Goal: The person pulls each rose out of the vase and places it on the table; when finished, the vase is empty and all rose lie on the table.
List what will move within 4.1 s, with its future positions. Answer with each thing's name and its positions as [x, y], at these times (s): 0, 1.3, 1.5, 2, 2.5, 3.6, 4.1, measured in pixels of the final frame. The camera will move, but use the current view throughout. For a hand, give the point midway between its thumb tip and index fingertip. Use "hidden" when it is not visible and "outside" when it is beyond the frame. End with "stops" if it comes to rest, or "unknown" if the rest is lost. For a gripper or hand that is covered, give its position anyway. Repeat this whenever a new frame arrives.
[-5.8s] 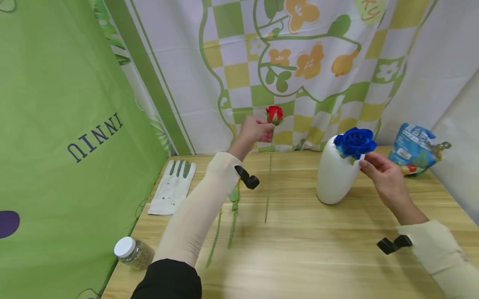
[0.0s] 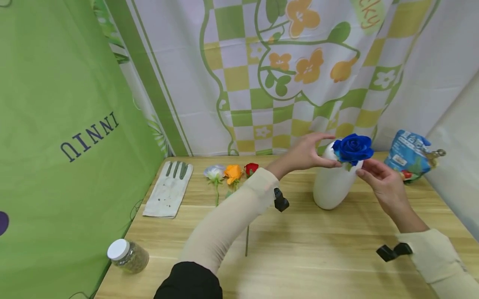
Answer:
blue rose: [353, 149] [347, 137] [345, 133] [347, 126] [347, 116] [345, 69] hidden
left hand: [339, 151] [346, 146] [343, 144] [342, 139] [342, 130] [346, 90] unknown

